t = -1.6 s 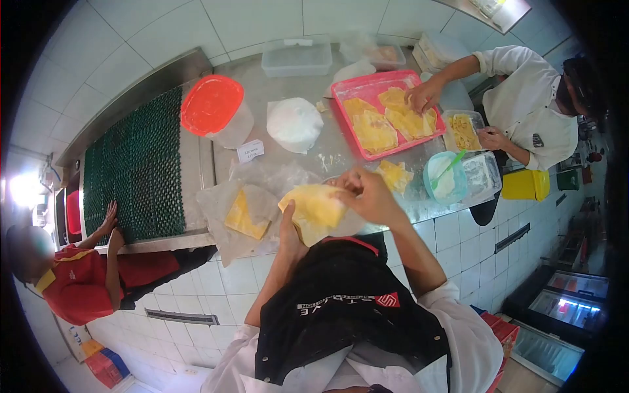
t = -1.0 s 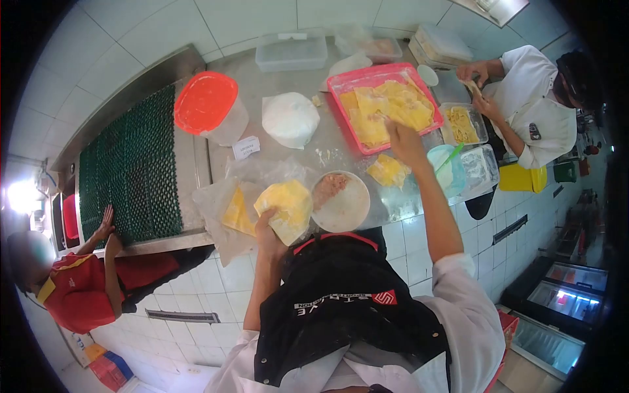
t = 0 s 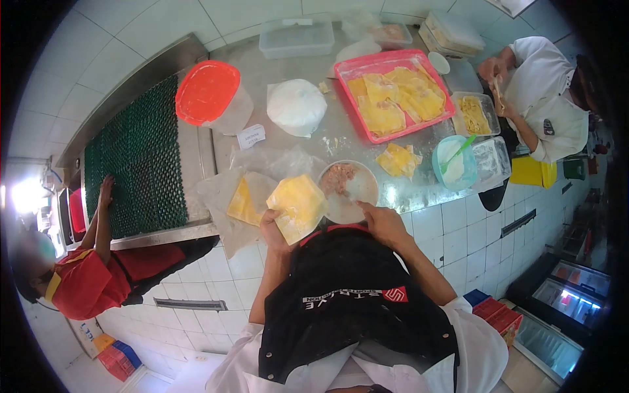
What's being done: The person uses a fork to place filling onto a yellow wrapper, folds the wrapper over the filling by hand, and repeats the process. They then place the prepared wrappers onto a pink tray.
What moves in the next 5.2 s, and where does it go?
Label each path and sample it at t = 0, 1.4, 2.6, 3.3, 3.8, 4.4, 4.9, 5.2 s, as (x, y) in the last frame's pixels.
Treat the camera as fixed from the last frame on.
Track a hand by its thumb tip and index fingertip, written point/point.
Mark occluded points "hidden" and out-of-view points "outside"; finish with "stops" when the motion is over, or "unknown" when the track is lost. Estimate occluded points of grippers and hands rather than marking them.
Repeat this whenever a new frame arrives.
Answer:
stack of yellow wrappers: (297, 206) (307, 206) (305, 199) (311, 201) (292, 202) (297, 202) (304, 208) (312, 211)
yellow wrapper: hidden (308, 201) (307, 191) (364, 153) (389, 109) stops
left hand: (276, 213)/(290, 188) (287, 223)/(306, 192) (319, 204)/(304, 182) (309, 210)/(306, 187) (283, 215)/(293, 188) (278, 216)/(292, 187) (283, 219)/(298, 193) (288, 223)/(307, 192)
right hand: (367, 214)/(360, 205) (373, 207)/(366, 199) (392, 214)/(389, 210) (377, 137)/(384, 130) (388, 181)/(383, 166) (376, 209)/(365, 193) (379, 208)/(369, 197) (364, 215)/(351, 203)

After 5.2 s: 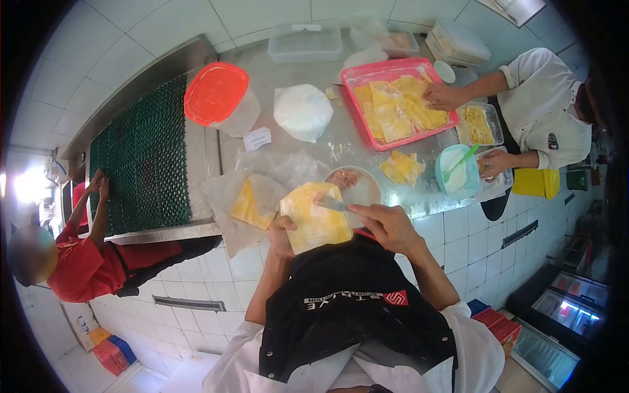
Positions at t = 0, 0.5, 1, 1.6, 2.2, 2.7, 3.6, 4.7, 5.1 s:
metal fork: (345, 207) (371, 199) (362, 202) (368, 202) (368, 203) (367, 202) (355, 210) (405, 114) (417, 88)
stack of yellow wrappers: (314, 215) (310, 212) (317, 213) (323, 219) (320, 214) (321, 216) (316, 200) (318, 195) (313, 195)
yellow wrapper: (314, 213) (310, 210) (316, 211) (322, 216) (319, 212) (321, 214) (316, 193) (367, 131) (391, 114)
left hand: (290, 225)/(311, 195) (286, 225)/(306, 197) (294, 226)/(315, 198) (296, 227)/(321, 203) (295, 225)/(319, 197) (295, 228)/(319, 199) (325, 205)/(312, 186) (314, 206)/(309, 184) (303, 208)/(305, 182)
right hand: (366, 220)/(353, 208) (387, 208)/(377, 200) (380, 210)/(372, 204) (389, 199)/(385, 196) (383, 205)/(377, 198) (382, 203)/(379, 201) (373, 222)/(373, 214) (379, 121)/(394, 115) (398, 98)/(408, 92)

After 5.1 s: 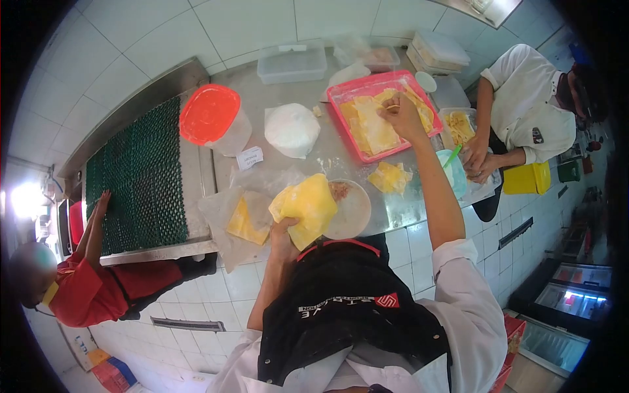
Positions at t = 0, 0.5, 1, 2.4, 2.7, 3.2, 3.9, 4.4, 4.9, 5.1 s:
metal fork: (398, 99) (345, 167) (313, 149) (339, 199) (355, 207) (346, 212) (347, 221) (349, 216) stops
stack of yellow wrappers: (305, 207) (305, 203) (301, 205) (290, 206) (267, 216) (280, 215) (300, 224) stops
left hand: (296, 221)/(296, 196) (288, 218)/(297, 192) (266, 199)/(299, 179) (264, 207)/(280, 192) (251, 217)/(258, 203) (264, 216)/(271, 201) (279, 221)/(293, 208) (281, 224)/(296, 209) (284, 223)/(294, 207) (288, 223)/(297, 207)
right hand: (380, 111)/(390, 104) (331, 186)/(340, 179) (293, 182)/(313, 177) (320, 218)/(326, 205) (363, 217)/(363, 213) (360, 226)/(350, 213) (364, 227)/(350, 220) (367, 226)/(355, 215) (366, 222)/(363, 217) (364, 221)/(359, 214)

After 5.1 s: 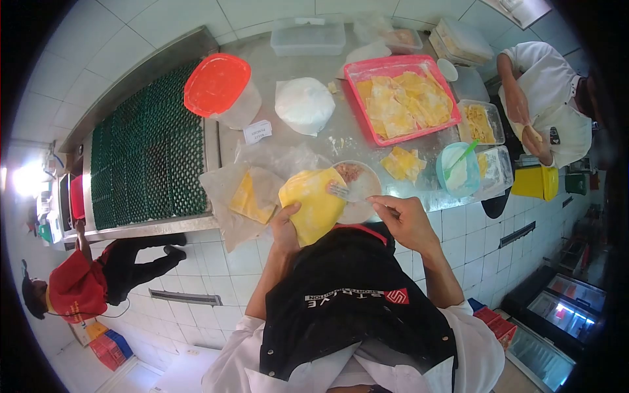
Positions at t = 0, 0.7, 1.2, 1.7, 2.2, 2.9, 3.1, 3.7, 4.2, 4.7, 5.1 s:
metal fork: (360, 197) (360, 204) (359, 183) (362, 182) (364, 180) (369, 205) (364, 196) (368, 185) (359, 196) (358, 207) (364, 204)
stack of yellow wrappers: (313, 203) (321, 197) (323, 192) (314, 190) (292, 191) (303, 193) (312, 198) (299, 199) (290, 198) (293, 198) (307, 205)
yellow wrapper: (313, 201) (321, 188) (323, 183) (354, 141) (390, 115) stops
yellow wrapper: hidden hidden hidden hidden hidden hidden (311, 196) (298, 197) (289, 196) (292, 196) (306, 203)
left hand: (296, 203)/(306, 186) (328, 198)/(321, 177) (330, 191)/(323, 174) (308, 188)/(313, 175) (290, 192)/(287, 177) (297, 196)/(302, 181) (303, 201)/(313, 186) (282, 208)/(295, 183) (276, 206)/(284, 182) (281, 204)/(290, 183) (288, 214)/(305, 190)
right hand: (378, 207)/(372, 199) (378, 217)/(371, 203) (366, 206)/(374, 199) (374, 131)/(386, 130) (377, 195)/(373, 183) (380, 211)/(371, 208) (381, 207)/(370, 200) (389, 201)/(381, 191) (371, 208)/(363, 197) (372, 214)/(363, 209) (379, 209)/(369, 203)

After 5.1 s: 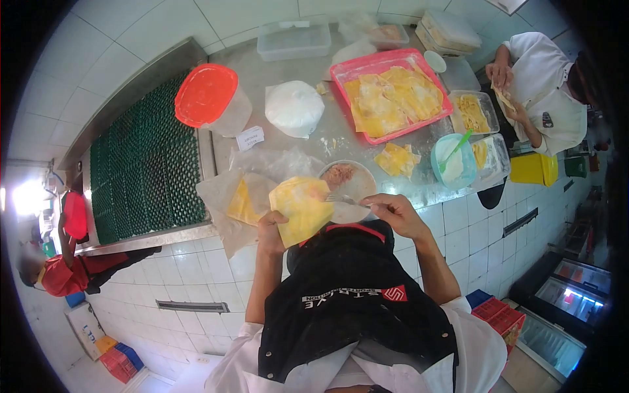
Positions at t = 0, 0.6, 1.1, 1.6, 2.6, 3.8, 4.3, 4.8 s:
metal fork: (357, 202) (371, 195) (352, 195) (353, 197) (322, 177) (354, 192) (357, 198) (356, 202)
stack of yellow wrappers: (301, 207) (301, 205) (306, 206) (309, 203) (310, 200) (293, 196) (297, 202) (308, 211)
yellow wrapper: (301, 205) (300, 203) (305, 204) (309, 199) (311, 193) (381, 109) stops
yellow wrapper: hidden hidden hidden hidden hidden hidden (297, 200) (308, 209)
left hand: (281, 217)/(298, 193) (283, 217)/(300, 190) (289, 226)/(305, 192) (295, 215)/(308, 187) (322, 204)/(312, 184) (292, 206)/(289, 185) (286, 218)/(296, 191) (286, 227)/(305, 196)
right hand: (372, 207)/(362, 201) (383, 206)/(379, 205) (373, 206)/(368, 198) (370, 210)/(370, 204) (334, 198)/(344, 183) (371, 209)/(362, 195) (378, 209)/(368, 201) (377, 205)/(368, 200)

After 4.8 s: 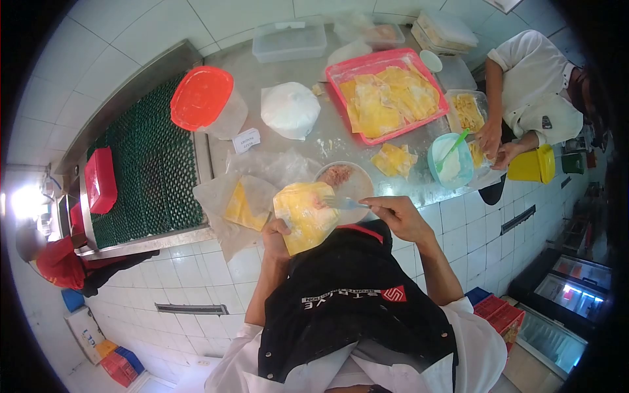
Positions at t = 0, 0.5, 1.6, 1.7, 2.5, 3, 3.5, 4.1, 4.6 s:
metal fork: (353, 204) (355, 204) (359, 216) (361, 206) (405, 122) (384, 166) (331, 238) (350, 243) (359, 168)
stack of yellow wrappers: (306, 214) (307, 209) (299, 197) (301, 197) (294, 197) (336, 215) (317, 202) (296, 189) (309, 194)
yellow wrapper: (306, 212) (307, 206) (299, 188) (301, 188) (381, 140) (375, 117) stops
left hand: (284, 230)/(302, 199) (289, 230)/(305, 196) (304, 199)/(293, 183) (307, 199)/(297, 182) (287, 197)/(289, 181) (313, 187)/(340, 188) (310, 195)/(316, 185) (284, 181)/(295, 170) (297, 209)/(307, 174)
right hand: (374, 207)/(365, 202) (375, 209)/(371, 205) (380, 227)/(382, 222) (380, 224)/(384, 217) (382, 131)/(402, 131) (362, 199)/(379, 190) (342, 255)/(342, 243) (354, 253)/(355, 240) (347, 172)/(354, 153)

